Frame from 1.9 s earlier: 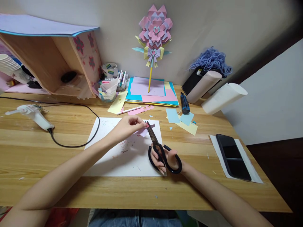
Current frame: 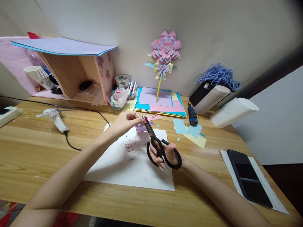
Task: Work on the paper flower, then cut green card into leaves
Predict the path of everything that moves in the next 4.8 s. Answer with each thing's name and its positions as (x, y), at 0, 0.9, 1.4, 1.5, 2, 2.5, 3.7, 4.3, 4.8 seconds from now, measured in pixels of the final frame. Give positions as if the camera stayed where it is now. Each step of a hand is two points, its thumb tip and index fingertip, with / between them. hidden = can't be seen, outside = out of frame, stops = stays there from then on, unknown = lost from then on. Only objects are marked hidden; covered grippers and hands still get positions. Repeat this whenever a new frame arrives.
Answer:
black-handled scissors: (157, 143) (157, 144) (157, 143) (157, 143) (156, 144) (156, 145) (174, 125) (163, 132) (192, 128)
small lavender card: (143, 127) (143, 127) (143, 127) (143, 127) (143, 127) (143, 127) (151, 134) (150, 136) (179, 130)
tiny pink paper piece: (144, 120) (144, 121) (145, 121) (145, 121) (146, 122) (145, 122) (135, 131) stops
left hand: (144, 120)/(141, 125) (146, 122)/(142, 126) (148, 123)/(142, 126) (149, 123)/(143, 127) (150, 123)/(142, 127) (149, 123)/(142, 127) (135, 132)/(131, 133) (134, 131)/(132, 130) (131, 130)/(132, 131)
right hand: (173, 145)/(155, 152) (176, 147)/(155, 154) (176, 147)/(154, 154) (177, 147)/(154, 154) (174, 150)/(154, 155) (173, 151)/(154, 155) (164, 126)/(171, 133) (160, 142)/(164, 136) (194, 133)/(196, 131)

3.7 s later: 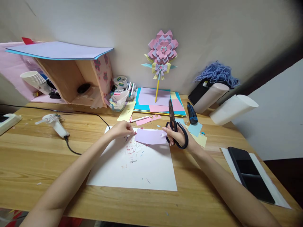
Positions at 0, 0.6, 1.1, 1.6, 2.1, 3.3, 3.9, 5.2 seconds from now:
black-handled scissors: (174, 125) (163, 133) (193, 127) (189, 129) stops
small lavender card: (151, 137) (151, 136) (180, 128) (183, 120) stops
tiny pink paper piece: (135, 132) (133, 132) (133, 132) (141, 125) (142, 127) (146, 127) (146, 126) (149, 128)
left hand: (135, 134)/(131, 135) (134, 133)/(132, 132) (131, 132)/(132, 133) (141, 126)/(139, 127) (143, 128)/(141, 123) (147, 129)/(144, 119) (147, 126)/(143, 119) (148, 127)/(144, 121)
right hand: (164, 127)/(172, 134) (161, 142)/(164, 137) (194, 132)/(197, 130) (164, 124)/(162, 122) (146, 129)/(144, 128) (150, 129)/(148, 127) (149, 127)/(148, 125) (151, 130)/(150, 129)

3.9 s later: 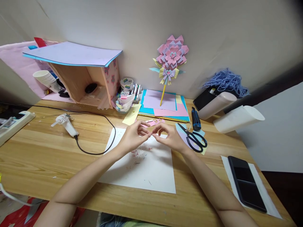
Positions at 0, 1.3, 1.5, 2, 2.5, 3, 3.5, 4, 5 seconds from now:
tiny pink paper piece: (152, 134) (155, 136) (155, 137) (155, 138) (155, 138) (153, 140) (154, 142) (154, 142) (153, 136)
left hand: (153, 135)/(150, 127) (154, 136)/(150, 129) (154, 136)/(150, 129) (155, 139)/(152, 130) (155, 139)/(152, 130) (155, 140)/(153, 131) (155, 141)/(152, 131) (155, 141)/(152, 132) (155, 136)/(149, 129)
right hand: (154, 135)/(153, 133) (157, 138)/(156, 137) (157, 139)/(156, 138) (158, 140)/(156, 139) (157, 139)/(157, 138) (157, 142)/(154, 139) (157, 145)/(155, 143) (156, 145)/(156, 144) (156, 138)/(156, 135)

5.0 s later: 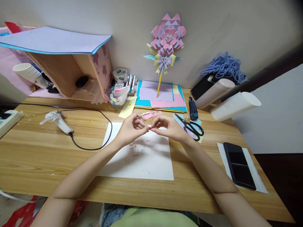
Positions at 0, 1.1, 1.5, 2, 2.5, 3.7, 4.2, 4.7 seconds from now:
tiny pink paper piece: (149, 128) (144, 126) stops
left hand: (152, 128)/(145, 121) (144, 127)/(144, 125) (143, 126)/(143, 126) (143, 126)/(143, 126) (142, 128)/(143, 122) (146, 127)/(145, 125) (145, 128)/(146, 125) (144, 125)/(145, 123)
right hand: (152, 130)/(153, 127) (159, 117)/(158, 118) (158, 118)/(156, 118) (147, 126)/(146, 126) (146, 127)/(143, 125) (146, 123)/(147, 126) (146, 124)/(147, 127) (146, 124)/(146, 124)

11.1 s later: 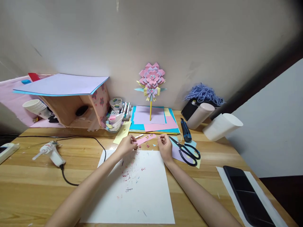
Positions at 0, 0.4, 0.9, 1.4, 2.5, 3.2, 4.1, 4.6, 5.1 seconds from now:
pink paper flower with yellow stem: (152, 84) (152, 84) (153, 83) (80, 137) outside outside (90, 125) (111, 123) hidden
white hot glue gun: (53, 154) (53, 154) (53, 154) (53, 154) (51, 156) (58, 133) (51, 165) stops
left hand: (138, 144)/(136, 141) (127, 147)/(128, 153) (126, 149)/(127, 156) (103, 171)/(108, 166) (7, 214)/(30, 204) (27, 193)/(45, 187) (105, 160)/(112, 161) (120, 153)/(124, 154) unknown
right hand: (159, 137)/(159, 139) (153, 115)/(156, 112) (151, 110)/(149, 113) (104, 177)/(104, 183) (53, 164)/(58, 162) (66, 142)/(71, 140) (127, 146)/(127, 146) (148, 147)/(149, 151) (148, 147)/(146, 147)

